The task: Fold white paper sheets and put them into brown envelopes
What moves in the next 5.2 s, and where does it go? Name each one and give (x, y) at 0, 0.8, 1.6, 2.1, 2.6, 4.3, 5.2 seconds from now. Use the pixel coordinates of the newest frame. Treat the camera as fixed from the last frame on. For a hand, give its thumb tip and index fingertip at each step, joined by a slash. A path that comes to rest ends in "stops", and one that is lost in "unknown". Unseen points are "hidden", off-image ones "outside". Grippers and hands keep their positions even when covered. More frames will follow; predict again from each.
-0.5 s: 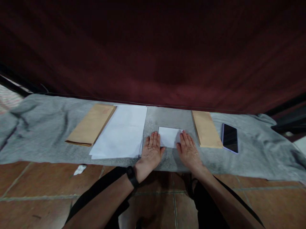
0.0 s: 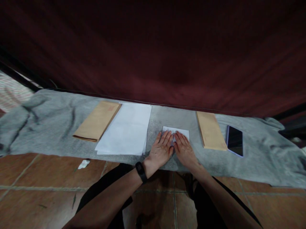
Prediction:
brown envelope: (99, 120) (99, 120) (99, 120) (99, 120) (99, 120) hidden (141, 125)
left hand: (173, 148)/(173, 136) (172, 141)/(172, 131) (168, 141)/(167, 130) (163, 140)/(164, 131) (107, 122)/(90, 118) unknown
right hand: (175, 144)/(174, 134) (175, 141)/(175, 132) (178, 142)/(183, 132) (181, 143)/(185, 133) (181, 143)/(185, 132) (181, 142)/(185, 133) (176, 139)/(176, 132)

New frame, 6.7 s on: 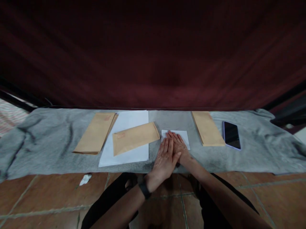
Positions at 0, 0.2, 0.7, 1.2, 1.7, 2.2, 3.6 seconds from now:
left hand: (179, 153)/(173, 140) (179, 151)/(170, 137) (177, 154)/(166, 139) (175, 156)/(176, 141) (171, 155)/(166, 142) (172, 140)/(170, 131) (151, 147)/(147, 126)
right hand: (170, 146)/(166, 135) (173, 144)/(170, 134) (182, 144)/(184, 133) (180, 151)/(177, 139) (183, 156)/(185, 143) (176, 140)/(174, 133) (156, 135)/(154, 136)

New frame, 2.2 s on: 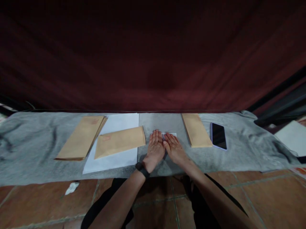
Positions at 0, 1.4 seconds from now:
left hand: (161, 143)/(160, 134) (140, 150)/(136, 129)
right hand: (165, 143)/(164, 136) (146, 138)/(144, 139)

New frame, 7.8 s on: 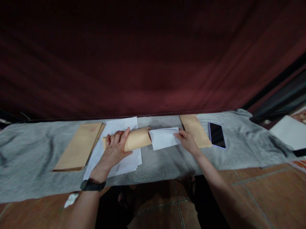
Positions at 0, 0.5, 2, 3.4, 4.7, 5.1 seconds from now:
brown envelope: (129, 141) (131, 140) (146, 143) (147, 142) (160, 137) (161, 141)
left hand: (129, 149)/(129, 129) (132, 149)/(130, 128) (145, 153)/(146, 131) (146, 151)/(148, 132) (154, 153)/(165, 141) (157, 151)/(165, 144)
right hand: (175, 134)/(175, 137) (177, 131)/(177, 135) (165, 140)/(163, 144) (166, 139)/(166, 139) (172, 150)/(174, 146) (170, 157)/(171, 155)

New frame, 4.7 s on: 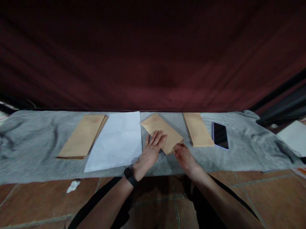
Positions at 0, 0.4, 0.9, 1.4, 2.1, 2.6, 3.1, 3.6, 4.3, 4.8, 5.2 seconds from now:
brown envelope: (162, 133) (163, 136) (160, 138) stops
left hand: (154, 148)/(167, 137) (157, 147)/(166, 140) (155, 148)/(164, 143) (162, 138)/(162, 129) (165, 136)/(168, 128) (170, 149)/(172, 139) (172, 164)/(173, 150) (173, 171)/(170, 159) (175, 175)/(174, 157) (174, 175)/(173, 157) (169, 169)/(170, 158)
right hand: (173, 146)/(175, 143) (171, 153)/(172, 152) (174, 144)/(171, 144) (166, 151)/(164, 139) (167, 154)/(164, 142) (174, 147)/(169, 146) (174, 148)/(171, 149) (162, 155)/(157, 150) (153, 130)/(154, 123) (157, 139)/(158, 129) (164, 153)/(162, 141)

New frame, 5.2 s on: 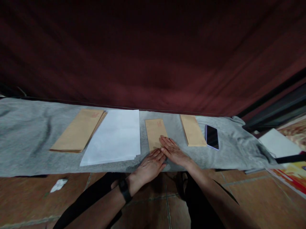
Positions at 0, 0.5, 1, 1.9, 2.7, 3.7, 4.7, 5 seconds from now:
brown envelope: (157, 137) (157, 136) (157, 136) (158, 137) (158, 136) (162, 131) (162, 134) (162, 134)
left hand: (166, 165)/(166, 155) (156, 158)/(162, 155) (155, 158)/(163, 153) (159, 167)/(157, 153) (168, 168)/(165, 152) (170, 167)/(170, 150) (168, 168)/(166, 150) (165, 165)/(165, 150)
right hand: (161, 150)/(159, 140) (169, 156)/(163, 149) (168, 151)/(163, 150) (169, 165)/(166, 151) (170, 150)/(169, 145) (167, 148)/(171, 147) (170, 150)/(166, 145) (163, 165)/(163, 149)

